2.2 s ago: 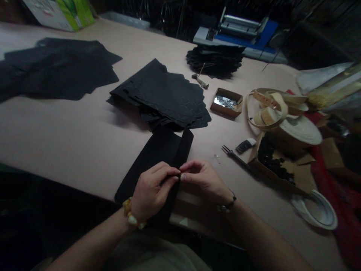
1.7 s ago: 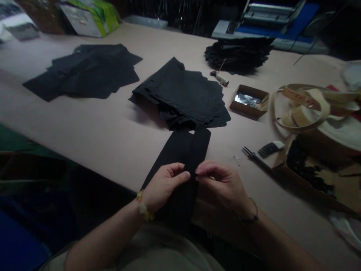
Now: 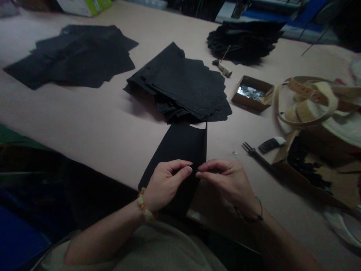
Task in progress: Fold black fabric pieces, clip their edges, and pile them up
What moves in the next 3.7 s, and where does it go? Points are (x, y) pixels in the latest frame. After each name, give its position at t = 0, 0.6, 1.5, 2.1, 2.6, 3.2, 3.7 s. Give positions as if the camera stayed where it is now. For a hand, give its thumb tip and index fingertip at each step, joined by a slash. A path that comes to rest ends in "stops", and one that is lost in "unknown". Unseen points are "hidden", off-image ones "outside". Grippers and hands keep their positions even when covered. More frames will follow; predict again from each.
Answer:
small metal clip plate: hidden (201, 170) (193, 182) (193, 188) stops
left hand: (192, 167)/(195, 165) (191, 180)/(200, 174) (188, 195)/(193, 191) (187, 199)/(192, 193) (184, 201)/(188, 195) (183, 196)/(187, 191) (185, 188)/(183, 184)
right hand: (196, 174)/(198, 170) (206, 171)/(203, 173) (209, 190)/(200, 192) (208, 198)/(201, 198) unknown

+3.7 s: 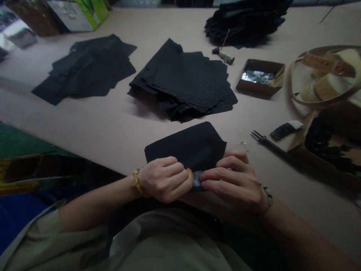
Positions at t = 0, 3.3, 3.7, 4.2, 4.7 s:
black fabric piece: (186, 151) (93, 65) stops
black fabric piece: hidden (167, 138) (178, 140) stops
left hand: (191, 181)/(190, 177) (181, 147)/(181, 144) (199, 158)/(198, 155) (199, 156)/(201, 156) (199, 156)/(204, 154)
right hand: (212, 183)/(205, 185) (207, 156)/(210, 150) (202, 164)/(204, 161) (204, 161)/(207, 158) (204, 159)/(207, 155)

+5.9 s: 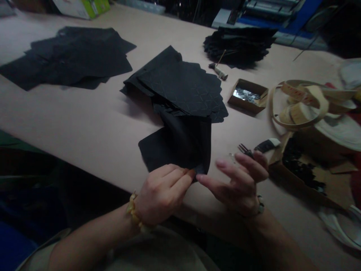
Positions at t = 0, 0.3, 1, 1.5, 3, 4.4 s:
black fabric piece: (180, 145) (186, 150) (188, 150) (188, 150) (184, 152) (186, 154)
small metal clip plate: (198, 171) (196, 175) (195, 179) (194, 182) (189, 187) (191, 186)
left hand: (191, 181)/(196, 176) (190, 187)/(197, 179) (186, 189)/(193, 183) (187, 189)/(193, 184) (184, 193)/(177, 191) (185, 193)/(188, 190)
right hand: (205, 170)/(200, 177) (212, 182)/(202, 185) (210, 188)/(199, 190) (208, 192)/(199, 191) (204, 190)/(196, 194) (201, 192)/(203, 199)

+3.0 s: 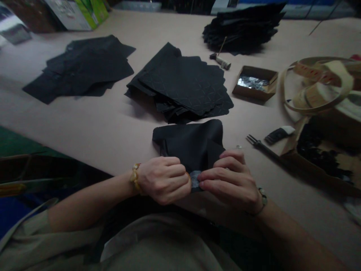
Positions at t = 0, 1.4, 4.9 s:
black fabric piece: (189, 147) (191, 149) (112, 37)
left hand: (190, 186)/(185, 185) (191, 186)/(194, 183) outside
right hand: (209, 182)/(203, 186) (207, 184)/(210, 191) unknown

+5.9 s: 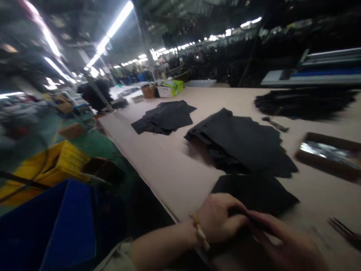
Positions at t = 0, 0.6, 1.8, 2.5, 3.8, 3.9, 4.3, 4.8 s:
black fabric piece: (254, 202) (246, 199) (246, 203) (246, 202) (250, 204) stops
left hand: (251, 222)/(251, 215) (247, 221)/(251, 216) (250, 223)/(252, 220) (250, 223)/(254, 223) (255, 244)/(266, 240) (253, 245)/(264, 241) (254, 251)/(262, 250) (249, 240)/(255, 240)
right hand: (254, 226)/(248, 216) (259, 225)/(258, 223) (257, 233)/(258, 231) (256, 230)/(257, 225) (286, 251)/(273, 254) (286, 252)/(272, 256) (287, 257)/(272, 260) (289, 256)/(274, 258)

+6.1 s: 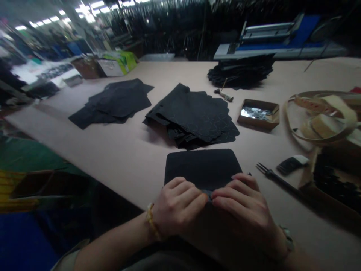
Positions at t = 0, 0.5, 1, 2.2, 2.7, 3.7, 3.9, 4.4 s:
black fabric piece: (203, 172) (147, 130) (107, 101) stops
black fabric piece: hidden hidden (184, 96) (193, 180) (193, 178) (189, 170) (197, 170) (202, 173)
small metal clip plate: hidden hidden hidden hidden hidden (207, 193) (210, 198) (210, 203)

